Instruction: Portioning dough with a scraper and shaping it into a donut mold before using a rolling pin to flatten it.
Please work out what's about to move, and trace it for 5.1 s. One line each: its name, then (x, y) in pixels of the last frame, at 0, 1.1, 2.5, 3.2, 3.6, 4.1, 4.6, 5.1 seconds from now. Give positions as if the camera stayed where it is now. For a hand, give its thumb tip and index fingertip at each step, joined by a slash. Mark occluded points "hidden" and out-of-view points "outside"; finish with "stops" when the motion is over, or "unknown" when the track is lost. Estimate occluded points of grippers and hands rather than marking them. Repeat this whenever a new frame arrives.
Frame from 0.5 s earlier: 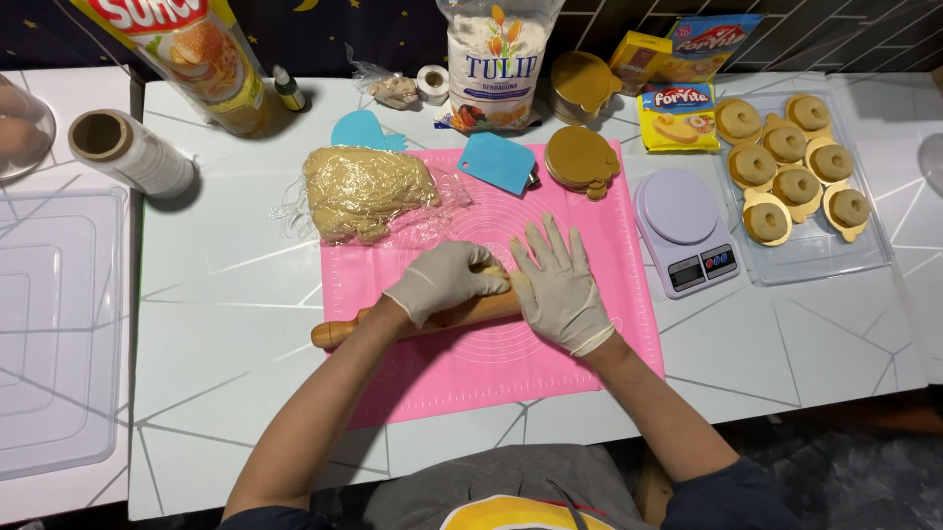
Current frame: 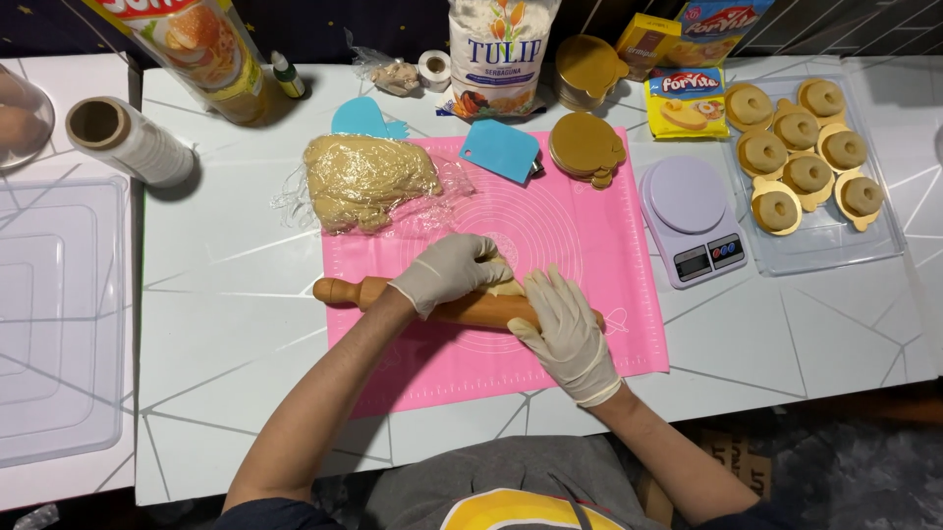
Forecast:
wooden rolling pin: (460, 306) (436, 250) (440, 251) (461, 321) (458, 293) (459, 294) (458, 296) (459, 308)
small flattened dough piece: (504, 281) (479, 244) (490, 248) (497, 305) (497, 283) (497, 283) (499, 275) (509, 282)
left hand: (511, 280)/(504, 274) (469, 200)/(463, 144) (474, 213)/(462, 162) (467, 349)/(443, 295) (475, 303)/(452, 234) (465, 287)/(462, 253) (501, 276)/(496, 274) (515, 291)/(512, 284)
right hand: (508, 325)/(527, 278) (489, 176)/(508, 197) (510, 207)/(508, 191) (516, 327)/(535, 277) (528, 253)/(529, 235) (534, 256)/(526, 250) (519, 255)/(518, 226) (523, 278)/(524, 238)

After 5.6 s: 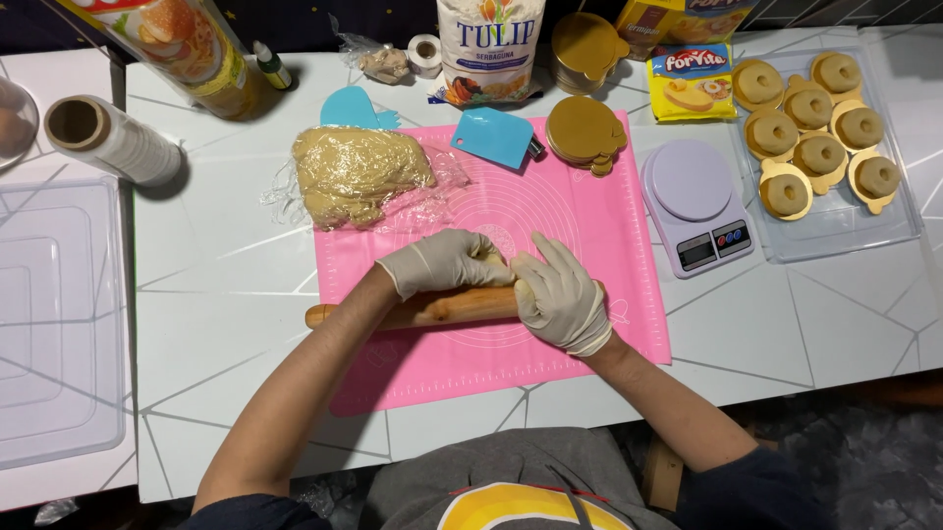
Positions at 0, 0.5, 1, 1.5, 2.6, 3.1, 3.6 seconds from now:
wooden rolling pin: (454, 306) (454, 320) (459, 331) (459, 321) (432, 256) (438, 282) (426, 237)
small flattened dough piece: (498, 269) (487, 279) (489, 287) (484, 276) (468, 266) (468, 266) (457, 229)
left hand: (507, 274)/(498, 268) (491, 284)/(488, 261) (502, 316)/(505, 283) (491, 285)/(495, 249) (443, 223)/(430, 167) (453, 281)/(441, 227) (434, 196)/(417, 139)
right hand: (521, 283)/(517, 262) (503, 328)/(510, 290) (497, 341)/(506, 293) (501, 337)/(503, 288) (500, 204)/(493, 170) (503, 254)/(494, 225) (492, 173)/(503, 185)

